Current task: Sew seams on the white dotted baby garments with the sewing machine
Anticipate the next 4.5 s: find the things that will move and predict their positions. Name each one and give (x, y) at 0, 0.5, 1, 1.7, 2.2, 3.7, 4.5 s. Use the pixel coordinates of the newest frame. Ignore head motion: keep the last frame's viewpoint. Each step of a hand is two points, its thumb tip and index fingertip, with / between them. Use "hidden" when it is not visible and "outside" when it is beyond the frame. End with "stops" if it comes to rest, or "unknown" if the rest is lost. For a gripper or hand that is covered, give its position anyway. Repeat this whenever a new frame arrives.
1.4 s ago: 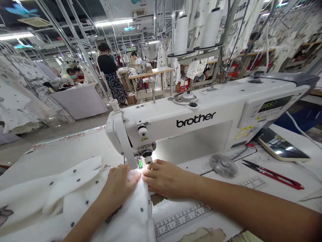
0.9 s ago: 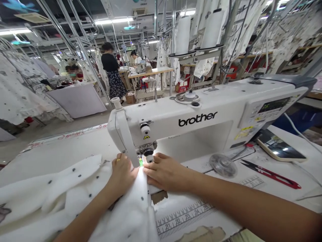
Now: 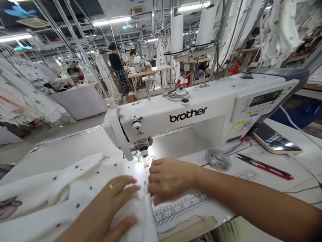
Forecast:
large white dotted garment with bear print: (75, 196) (78, 197) (72, 199) (79, 193) (80, 194) (77, 194) (86, 186)
left hand: (132, 204)/(141, 183) (133, 197)/(144, 193) (135, 175)/(143, 176) (126, 168)/(129, 167) (134, 169)/(136, 171) (134, 170)/(143, 166) (139, 173)/(145, 173)
right hand: (151, 202)/(156, 189) (149, 219)/(154, 217) (150, 191)/(155, 192) (145, 184)/(143, 178) (145, 183)/(139, 175) (148, 175)/(144, 169) (152, 196)/(151, 194)

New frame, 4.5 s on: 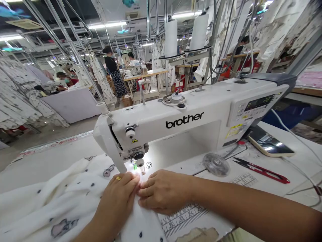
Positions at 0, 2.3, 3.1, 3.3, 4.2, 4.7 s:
large white dotted garment with bear print: (73, 202) outside outside outside (63, 206) (61, 207)
right hand: (148, 208)/(147, 206) outside outside outside outside outside

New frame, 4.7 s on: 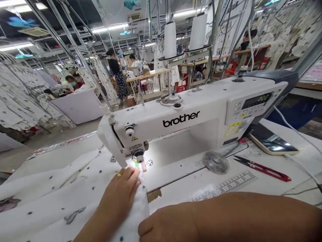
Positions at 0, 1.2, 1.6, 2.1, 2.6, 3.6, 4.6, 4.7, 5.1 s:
large white dotted garment with bear print: (70, 198) (69, 199) (67, 200) (65, 199) (66, 197) (73, 191) (69, 191) (70, 190) (71, 189)
left hand: (135, 179)/(141, 173) (129, 189)/(142, 177) (128, 187)/(142, 177) (130, 174)/(136, 170) (126, 177)/(124, 187) (134, 187)/(140, 182) (129, 176)/(137, 175) (129, 172)/(133, 176) (132, 177)/(138, 174)
right hand: outside (143, 206)/(149, 209) (143, 193)/(148, 199) (141, 179)/(140, 184) (141, 180)/(139, 178) (150, 188)/(148, 191) (144, 175)/(143, 172) (144, 175)/(143, 173) (143, 180)/(145, 179)

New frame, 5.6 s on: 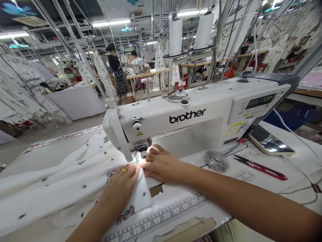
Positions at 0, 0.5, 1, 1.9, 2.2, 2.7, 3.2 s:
left hand: (129, 176)/(140, 168) (119, 181)/(135, 170) (131, 191)/(141, 189) (134, 178)/(140, 179) (134, 176)/(139, 178) (137, 181)/(143, 181) (127, 178)/(139, 168)
right hand: (145, 174)/(143, 168) (146, 183)/(144, 180) (151, 203)/(151, 202) (147, 196)/(145, 194) (149, 194)/(149, 191) (147, 181)/(143, 179) (144, 181)/(143, 172)

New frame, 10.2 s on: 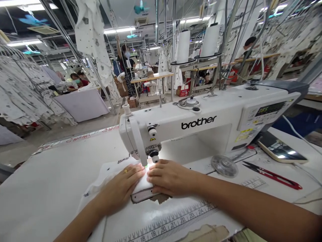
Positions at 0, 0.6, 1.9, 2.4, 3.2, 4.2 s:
small white dotted fabric piece: (113, 183) (116, 179) (112, 178) (111, 179) (109, 179) (110, 176)
left hand: (136, 181)/(149, 170) (136, 178)/(148, 171) (137, 178)/(150, 172) (142, 171)/(147, 172) (141, 170)/(145, 171) (133, 171)/(146, 167)
right hand: (152, 193)/(151, 183) (154, 192)/(150, 182) (154, 185)/(149, 174) (151, 180)/(150, 170) (145, 169)/(150, 169) (152, 180)/(151, 171)

